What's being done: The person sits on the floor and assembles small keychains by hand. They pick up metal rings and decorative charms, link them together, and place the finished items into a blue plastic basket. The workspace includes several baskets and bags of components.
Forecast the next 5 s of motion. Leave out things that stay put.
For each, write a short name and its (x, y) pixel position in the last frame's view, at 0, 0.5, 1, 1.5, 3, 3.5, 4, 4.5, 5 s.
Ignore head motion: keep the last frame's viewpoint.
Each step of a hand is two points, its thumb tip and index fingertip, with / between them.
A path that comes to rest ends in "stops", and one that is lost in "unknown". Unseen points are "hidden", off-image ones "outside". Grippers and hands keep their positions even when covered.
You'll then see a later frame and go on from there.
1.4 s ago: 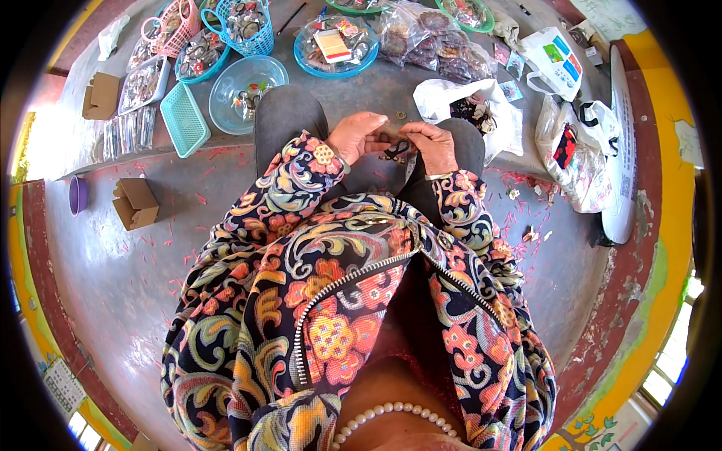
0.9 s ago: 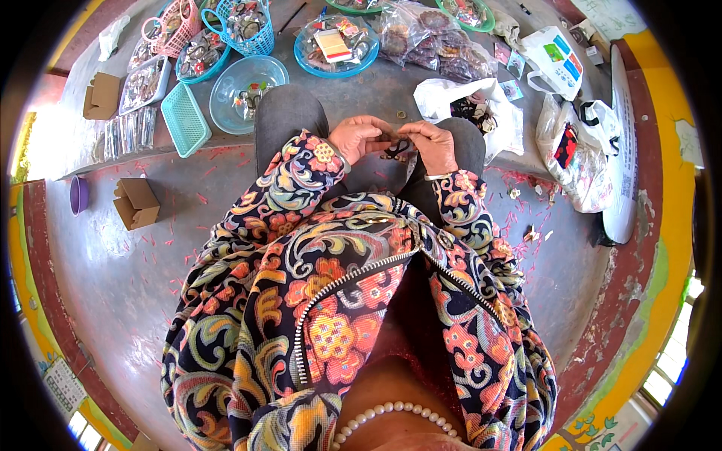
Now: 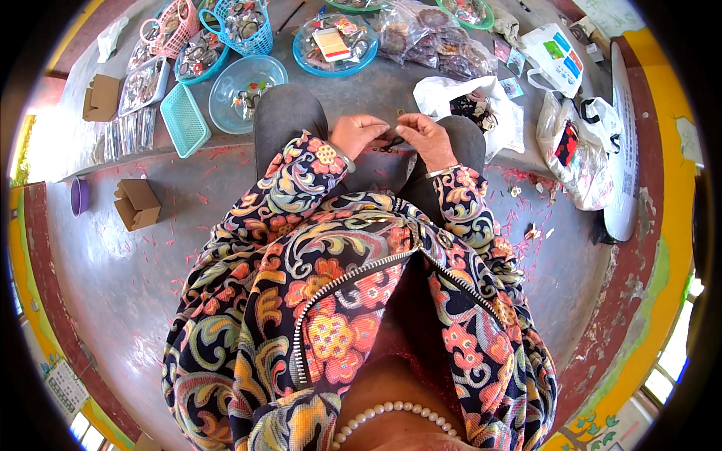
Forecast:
small clear bag with black cord charm: (390, 144) (391, 146) (390, 143) (390, 120) (393, 133) (391, 126) (393, 130) (390, 122) (390, 115)
left hand: (383, 127)/(387, 128) (383, 127)/(387, 130) (378, 119)/(386, 129) (376, 119)/(379, 116) (381, 124)/(385, 122) (375, 120)/(379, 117) (378, 124)/(381, 120) (374, 120)/(376, 117) (372, 116)/(375, 115)
right hand: (401, 129)/(400, 122) (400, 133)/(398, 134) (409, 128)/(405, 131) (413, 127)/(409, 126) (416, 123)/(411, 124) (427, 113)/(412, 118) (418, 118)/(409, 123) stops

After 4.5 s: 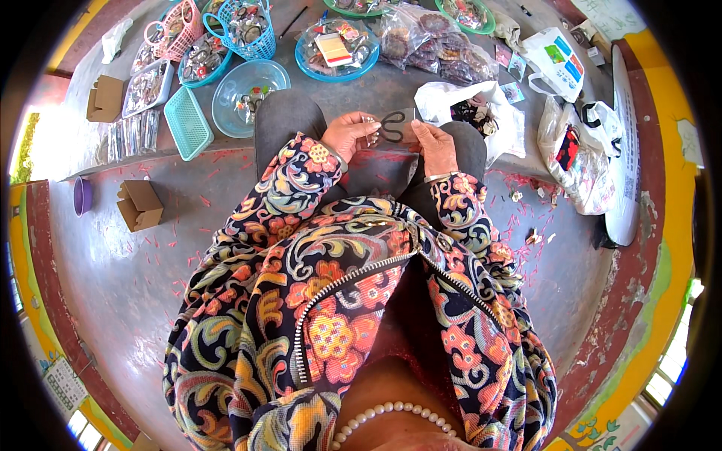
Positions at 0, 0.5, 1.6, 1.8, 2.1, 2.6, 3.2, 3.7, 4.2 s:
small clear bag with black cord charm: (391, 126) (392, 119) (234, 119) (254, 104) (261, 96) (231, 103) stops
flat white packet with red stripe: (333, 48) (333, 48) (333, 48) (333, 48) (333, 48) (333, 48) (333, 48) (320, 42) (370, 26)
left hand: (376, 124)/(377, 122) (373, 121)/(376, 120) (232, 125)/(235, 124) (257, 112)/(262, 111) (265, 108)/(269, 104) (230, 89)/(238, 90) (310, 69)/(305, 61) (329, 66)/(324, 60) (365, 41)/(363, 40)
right hand: (416, 124)/(410, 128) (415, 124)/(404, 131) (418, 126)/(406, 134) (420, 129)/(409, 138) (412, 132)/(404, 140) (402, 138)/(395, 145) (380, 154)/(374, 163) (386, 160)/(378, 168) (409, 140)/(399, 144)

